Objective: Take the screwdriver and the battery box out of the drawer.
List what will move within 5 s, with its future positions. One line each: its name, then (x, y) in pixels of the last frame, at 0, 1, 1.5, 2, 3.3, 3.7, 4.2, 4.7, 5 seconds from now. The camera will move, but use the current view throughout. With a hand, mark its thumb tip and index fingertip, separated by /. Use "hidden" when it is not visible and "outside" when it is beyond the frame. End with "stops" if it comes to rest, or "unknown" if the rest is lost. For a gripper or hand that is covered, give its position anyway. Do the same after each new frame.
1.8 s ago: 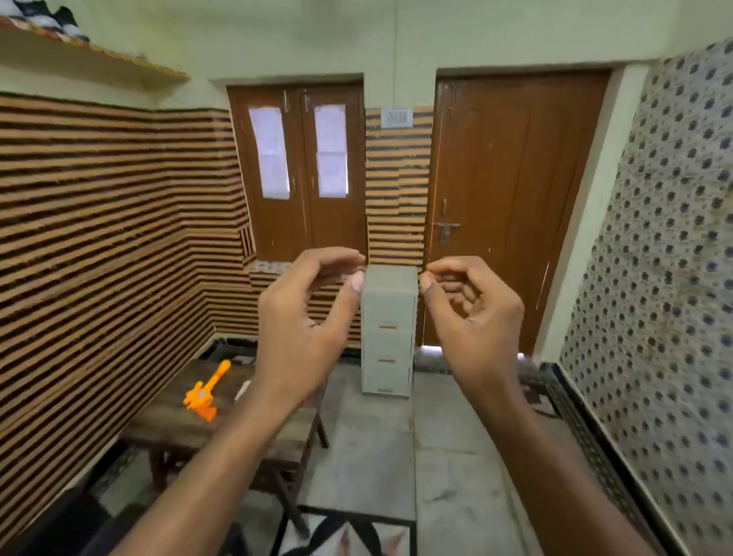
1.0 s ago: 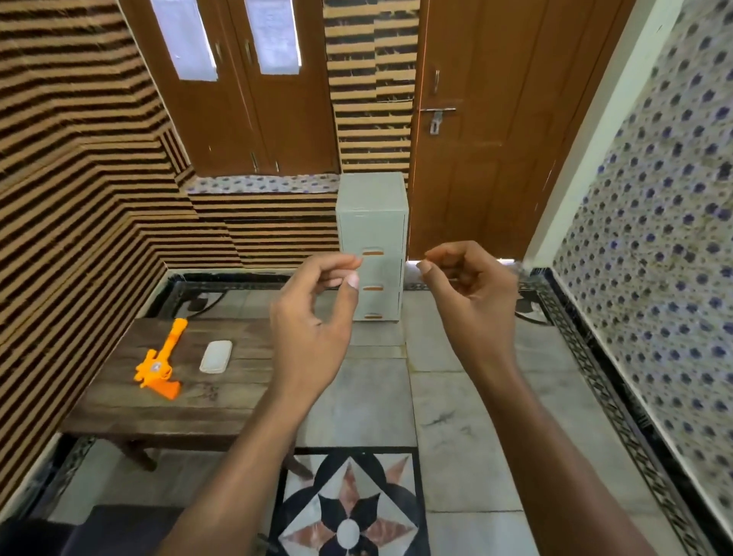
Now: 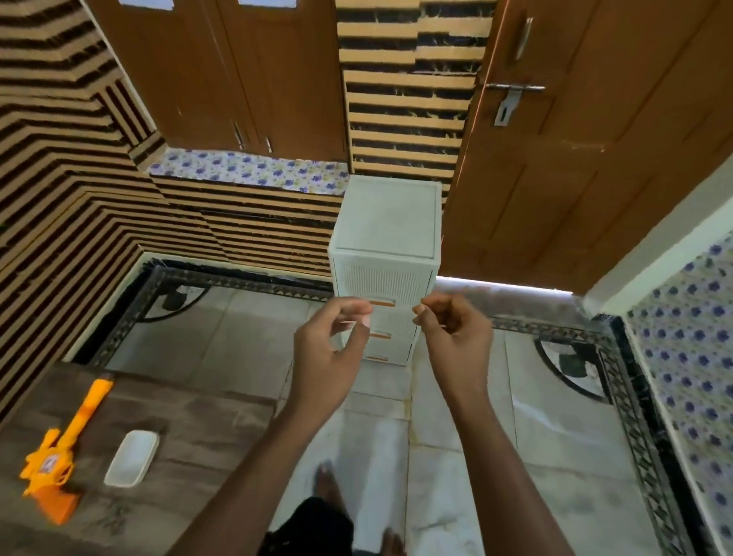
yellow screwdriver: hidden hidden hidden hidden hidden hidden hidden (373, 301) (368, 247)
blue battery box: hidden hidden hidden hidden hidden hidden (403, 312) (405, 297) (408, 248)
left hand: (366, 316)/(369, 304) (354, 254)/(352, 241) stops
right hand: (424, 310)/(421, 307) (374, 306)/(380, 300) (383, 318)/(380, 315) (395, 331)/(385, 323) unknown

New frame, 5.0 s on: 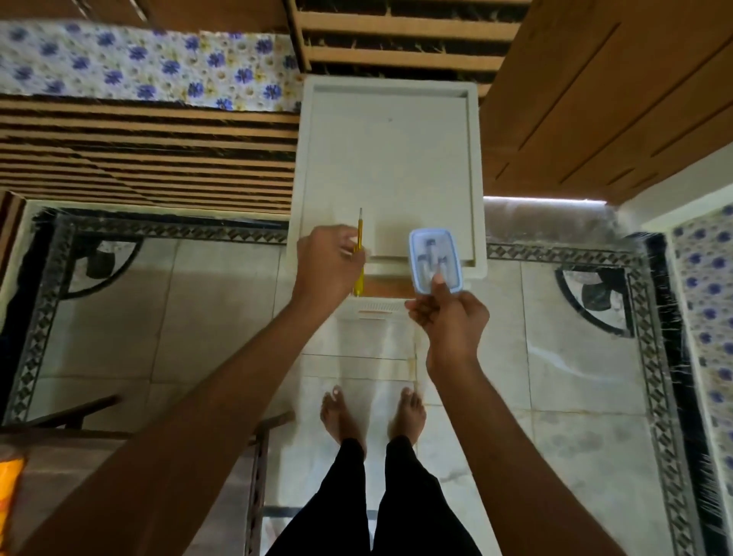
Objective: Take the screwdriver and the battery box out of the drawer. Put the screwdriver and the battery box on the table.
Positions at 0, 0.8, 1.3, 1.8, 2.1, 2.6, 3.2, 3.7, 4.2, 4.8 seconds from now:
yellow screwdriver: (360, 257) (353, 215) (350, 224) (350, 224) (350, 224) (350, 224) (350, 224) (359, 217) (315, 282) outside
blue battery box: (435, 261) (427, 209) (427, 209) (427, 209) (427, 209) (427, 209) (427, 209) (425, 209) (394, 274) (340, 552)
ribbed grey drawer flap with orange handle: (387, 285) (378, 286) (384, 318) (387, 301) (385, 294) (385, 293) (379, 289) stops
left hand: (368, 248)/(358, 231) (349, 215)/(336, 212) (339, 278)/(320, 229) (325, 282)/(318, 233) (323, 274)/(317, 229) (320, 273)/(316, 230) (329, 270)/(319, 234) (351, 234)/(344, 222) (317, 288)/(321, 290) outside
right hand: (435, 276)/(429, 288) (403, 282)/(398, 280) (397, 348)/(389, 351) (376, 344)/(384, 330) (385, 325)/(393, 314) (394, 294)/(425, 305) (406, 294)/(406, 293) (425, 212)/(436, 237) (400, 280)/(415, 310) outside

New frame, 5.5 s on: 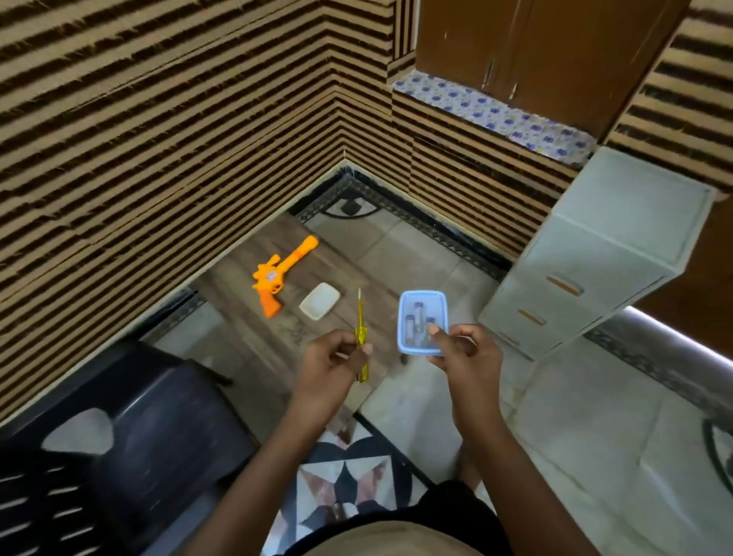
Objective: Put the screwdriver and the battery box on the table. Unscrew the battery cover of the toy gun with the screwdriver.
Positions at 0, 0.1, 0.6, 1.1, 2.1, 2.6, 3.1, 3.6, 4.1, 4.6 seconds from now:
yellow screwdriver: (361, 336) (326, 348) (275, 326) (291, 273) (286, 234) (308, 274) (312, 280) (304, 289) (263, 319) (282, 301)
blue battery box: (423, 322) (390, 338) (337, 314) (341, 276) (318, 258) (350, 307) (351, 315) stops
left hand: (366, 347)/(367, 352) (330, 359)/(330, 365) (279, 333)/(279, 337) (294, 279)/(293, 282) (285, 238)/(282, 239) (308, 279)/(304, 280) (312, 284)/(308, 285) (300, 294)/(298, 297) (258, 323)/(258, 319) (263, 297)/(264, 284)
right hand: (433, 332)/(444, 339) (400, 347)/(412, 354) (346, 321)/(354, 329) (346, 283)/(353, 294) (315, 259)/(320, 269) (349, 310)/(352, 312) (351, 320)/(355, 322) (324, 328)/(337, 325) (271, 333)/(270, 318) (279, 311)/(280, 307)

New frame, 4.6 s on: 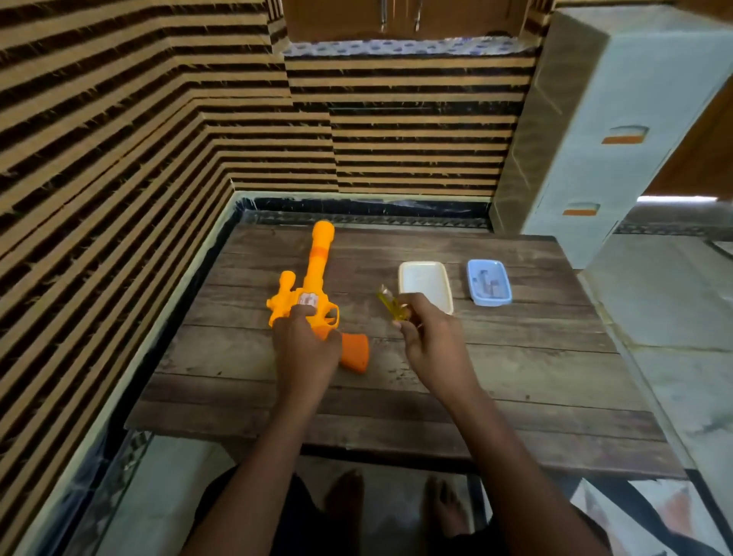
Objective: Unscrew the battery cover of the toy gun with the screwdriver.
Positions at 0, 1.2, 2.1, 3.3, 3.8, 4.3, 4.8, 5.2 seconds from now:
yellow screwdriver: (393, 305) (370, 314) (365, 295) (365, 297) (355, 298) (350, 306) (345, 315) (345, 317)
left hand: (337, 331)/(320, 310) (333, 315)/(299, 302) (339, 308)/(330, 302) (341, 306)/(332, 299) (339, 306)/(326, 299) (340, 308)/(329, 301) (339, 306)/(327, 303) (342, 314)/(331, 304)
right hand: (405, 324)/(403, 314) (367, 312)/(364, 312) (362, 296)/(361, 296) (360, 299)/(360, 301) (349, 306)/(366, 261) (348, 318)/(347, 280) (350, 309)/(342, 300) (356, 306)/(344, 298)

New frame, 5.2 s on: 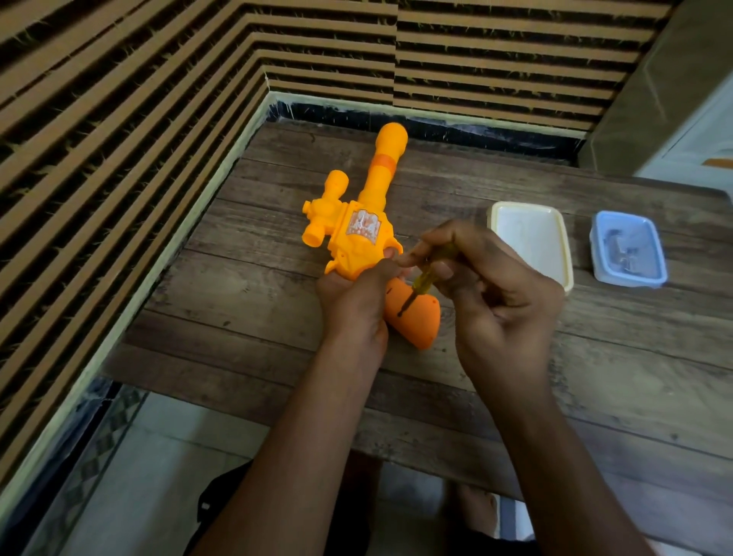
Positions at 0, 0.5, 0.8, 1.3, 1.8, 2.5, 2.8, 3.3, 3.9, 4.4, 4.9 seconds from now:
left hand: (404, 269)/(388, 252) (402, 264)/(383, 249) (400, 270)/(390, 250) (422, 264)/(397, 251) (402, 264)/(392, 248) stops
right hand: (441, 266)/(426, 252) (443, 259)/(433, 244) (427, 264)/(412, 229) (424, 253)/(414, 233) (436, 250)/(426, 242) (449, 246)/(441, 240) (456, 252)/(437, 236) (449, 252)/(436, 237) (444, 257)/(431, 227) (448, 261)/(437, 247) (443, 258)/(436, 244)

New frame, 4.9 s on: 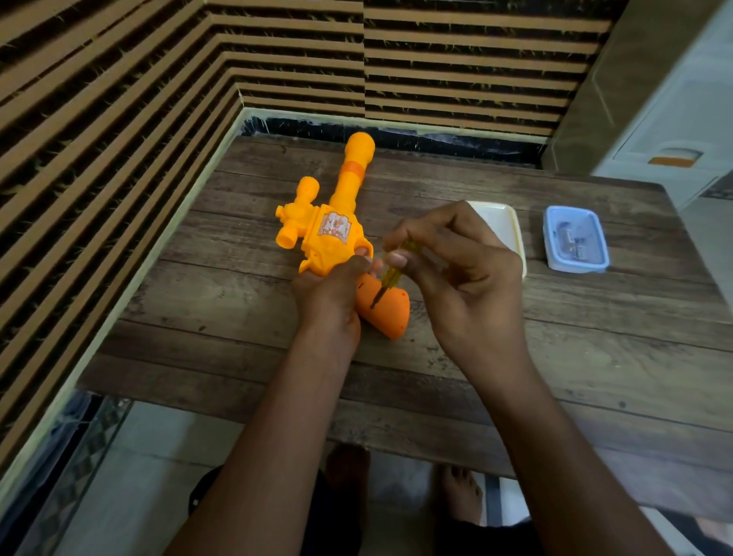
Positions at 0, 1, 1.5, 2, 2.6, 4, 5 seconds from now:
right hand: (399, 251)/(391, 237) (397, 251)/(381, 233) (404, 243)/(392, 225) (389, 250)/(386, 231) (401, 245)/(391, 215) (388, 257)/(381, 225) (384, 263)/(377, 231)

